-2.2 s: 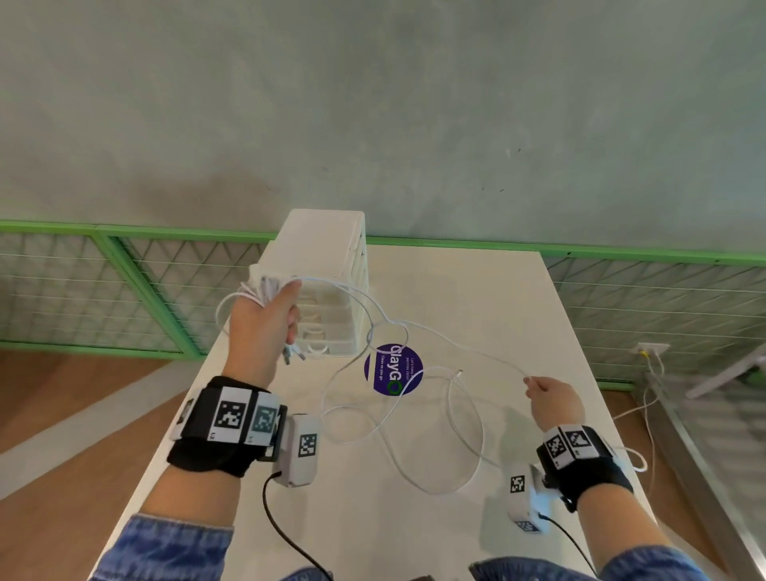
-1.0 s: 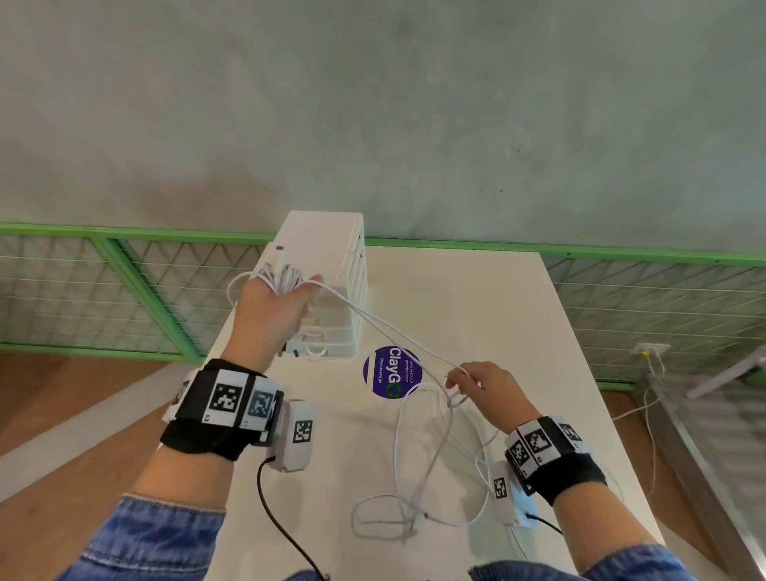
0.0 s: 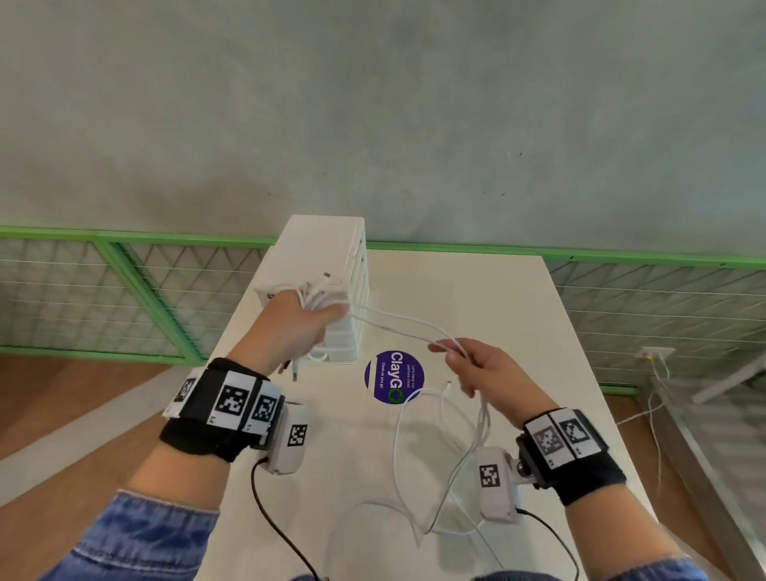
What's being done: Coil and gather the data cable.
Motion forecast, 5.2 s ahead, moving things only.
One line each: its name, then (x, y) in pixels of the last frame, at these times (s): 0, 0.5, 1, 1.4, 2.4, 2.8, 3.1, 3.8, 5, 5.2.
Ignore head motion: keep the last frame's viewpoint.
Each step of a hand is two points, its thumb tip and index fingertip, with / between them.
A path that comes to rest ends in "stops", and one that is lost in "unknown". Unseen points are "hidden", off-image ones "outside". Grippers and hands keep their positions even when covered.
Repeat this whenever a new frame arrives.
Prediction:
white data cable bundle: (317, 302) (392, 337) (321, 279) (387, 342) (362, 346) (387, 363) (393, 368) (401, 357) (380, 365) (366, 363)
left hand: (346, 301)/(312, 306) (406, 315)/(391, 345) (320, 242)/(331, 253) (415, 335)/(402, 359) (382, 329)/(377, 359) (397, 324)/(397, 377) (408, 329)/(409, 389) (410, 318)/(415, 377) (390, 354)/(387, 372) (370, 346)/(370, 366)
right hand: (445, 352)/(428, 347) (439, 331)/(425, 312) (395, 385)/(381, 364) (408, 359)/(417, 343) (442, 341)/(443, 334) (451, 332)/(440, 337) (451, 318)/(433, 322) (426, 336)/(410, 332) (412, 358)/(403, 354) (404, 366)/(395, 367)

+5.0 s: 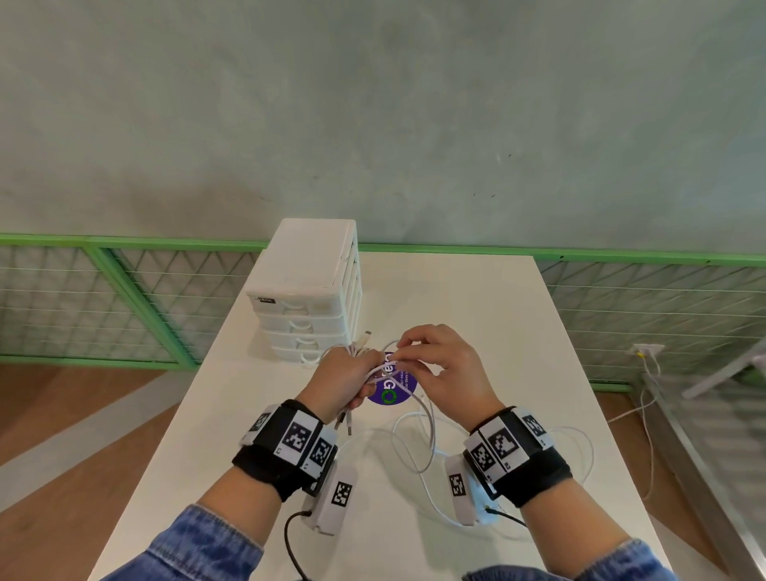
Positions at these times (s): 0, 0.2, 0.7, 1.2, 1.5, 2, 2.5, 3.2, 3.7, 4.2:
white data cable bundle: (371, 367) (357, 365) (371, 366) (355, 350) (373, 361) (357, 356) (336, 352) (315, 335) (350, 342) (284, 346)
left hand: (381, 355)/(378, 373) (361, 348)/(362, 367) (377, 358)/(374, 385) (369, 338)/(365, 366) (388, 349)/(392, 375) (372, 356)/(366, 367) (354, 350)/(344, 364) (331, 330)/(320, 350) (374, 345)/(368, 357) (300, 341)/(291, 363)
right hand: (403, 359)/(394, 355) (394, 367)/(386, 368) (420, 339)/(411, 338) (414, 336)/(403, 338) (411, 337)/(398, 339) (418, 340)/(417, 344) (474, 353)/(472, 347) (471, 336)/(460, 338) (421, 357)/(418, 318) (514, 366)/(503, 367)

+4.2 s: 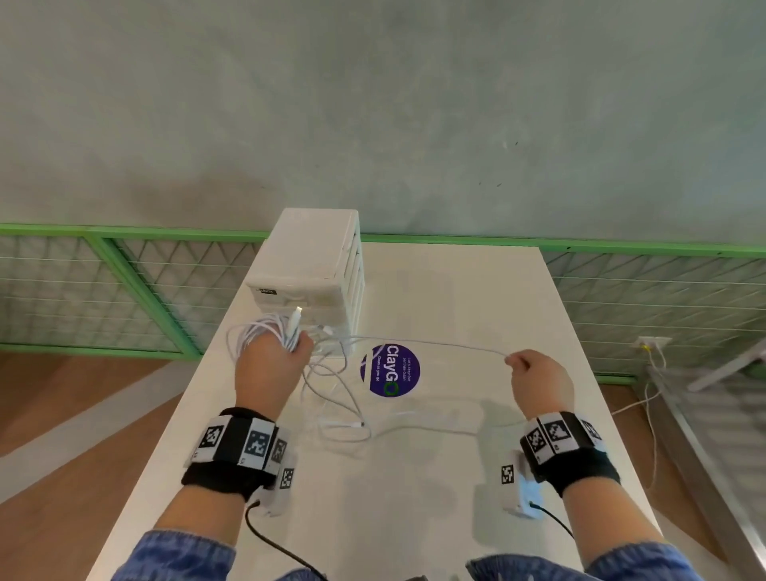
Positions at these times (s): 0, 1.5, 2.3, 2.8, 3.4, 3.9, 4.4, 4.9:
white data cable bundle: (285, 338) (334, 337) (361, 354) (383, 369) (393, 384) (396, 376) (377, 359) (351, 299)
left hand: (301, 333)/(292, 356) (353, 323)/(348, 335) (392, 360)/(364, 385) (418, 396)/(394, 394) (407, 422)/(394, 410) (422, 390)/(417, 401) (377, 338)/(345, 368) (324, 263)/(352, 277)
right hand: (518, 359)/(507, 360) (394, 363)/(392, 341) (455, 339)/(466, 322) (405, 375)/(399, 309) (389, 403)/(389, 382) (412, 384)/(398, 369) (465, 341)/(462, 331) (399, 406)/(382, 397)

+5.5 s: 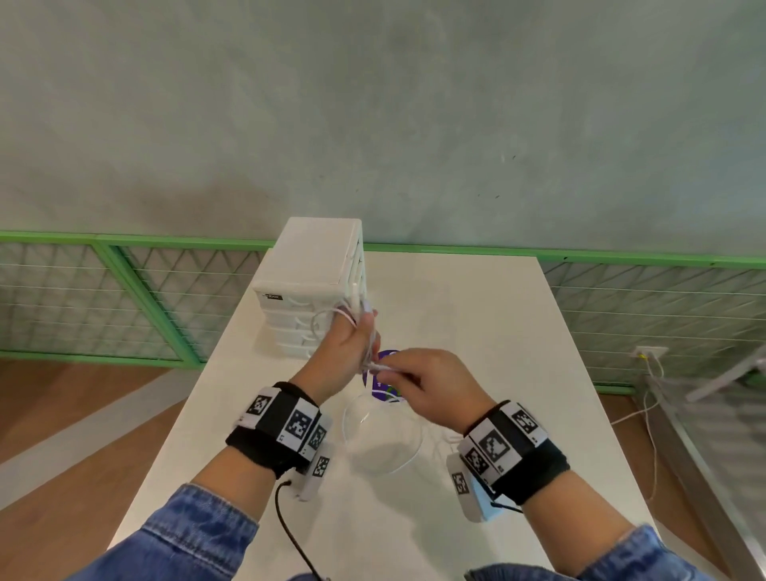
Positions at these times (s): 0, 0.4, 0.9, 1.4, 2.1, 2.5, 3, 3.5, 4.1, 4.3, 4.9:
white data cable bundle: (357, 329) (391, 358) (387, 322) (331, 292) (364, 342) (386, 338) (351, 312) (386, 343) (346, 300) (338, 302) (381, 354)
left hand: (367, 308)/(377, 318) (418, 357)/(395, 377) (345, 276)/(392, 309) (345, 280)/(359, 288) (390, 343)/(363, 358) (409, 336)/(388, 357) (371, 287)/(368, 321) (406, 319)/(394, 358) (314, 261)/(355, 272) (337, 277)/(358, 285) (406, 312)/(389, 373)
right hand: (380, 373)/(369, 374) (419, 336)/(407, 319) (407, 381)/(392, 379) (389, 390)/(366, 386) (440, 362)/(448, 334) (393, 377)/(402, 323) (432, 407)/(446, 390) (410, 349)/(396, 351) (378, 399)/(364, 394) (368, 390)/(357, 385) (383, 361)/(383, 354)

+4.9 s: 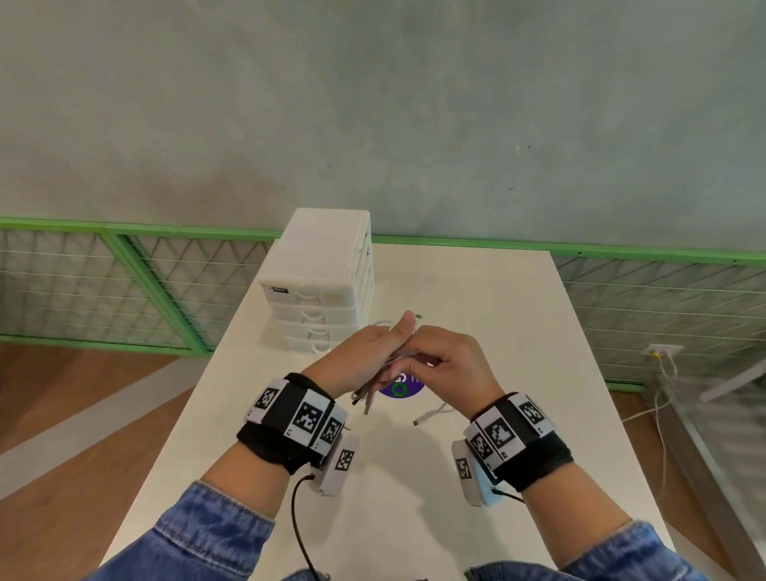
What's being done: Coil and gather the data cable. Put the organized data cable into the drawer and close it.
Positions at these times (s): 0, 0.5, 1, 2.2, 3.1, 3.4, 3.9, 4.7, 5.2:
white data cable bundle: (389, 353) (396, 339) (375, 310) (416, 362) (376, 306) (374, 306) (374, 310) (368, 317) (362, 319)
translucent plastic drawer: (317, 332) (317, 332) (317, 332) (317, 332) (317, 332) (249, 270) (267, 290) (262, 354) (271, 365)
left hand: (416, 311)/(397, 373) (378, 294)/(388, 343) (376, 286)/(363, 326) (418, 322)/(410, 327) (316, 327)/(316, 337) (326, 332)/(325, 335) (325, 337)/(321, 342) (306, 397)/(308, 405) (301, 405)/(302, 415)
right hand: (390, 361)/(391, 354) (436, 334)/(429, 308) (406, 331)/(384, 316) (422, 313)/(413, 328) (347, 271)/(354, 272) (338, 273)/(350, 255) (333, 278)/(351, 256) (335, 279)/(356, 262) (334, 280)/(342, 267)

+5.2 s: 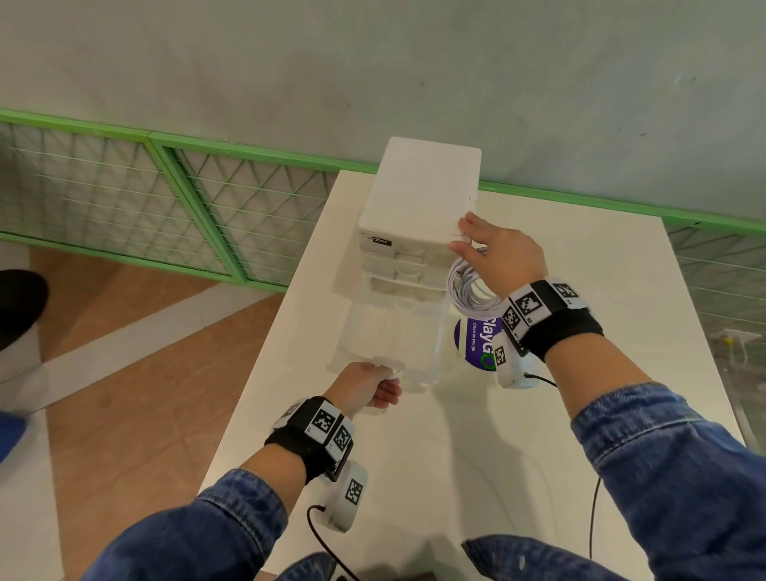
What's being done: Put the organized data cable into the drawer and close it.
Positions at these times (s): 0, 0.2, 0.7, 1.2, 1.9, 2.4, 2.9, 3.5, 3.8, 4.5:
white data cable bundle: (479, 287) (477, 288) (454, 299) (387, 339) (394, 340) (394, 334) (398, 305) (396, 288) (400, 284) hidden
translucent plastic drawer: (390, 337) (389, 344) (390, 351) (391, 352) (391, 352) (394, 343) (403, 318) (409, 299) (410, 292) (411, 290)
left hand: (396, 372)/(398, 384) (389, 385)/(393, 397) (385, 394)/(377, 419) (373, 327)/(380, 293) (385, 315)/(383, 312) (403, 200)/(375, 176) (412, 217)/(389, 191) stops
right hand: (454, 238)/(458, 220) (453, 239)/(457, 222) (450, 250)/(459, 246) (390, 291)/(392, 312) (398, 330)/(403, 300) (379, 397)/(372, 333) (387, 350)/(382, 307) (407, 326)/(407, 315) (404, 302)/(424, 306) (417, 286)/(419, 305)

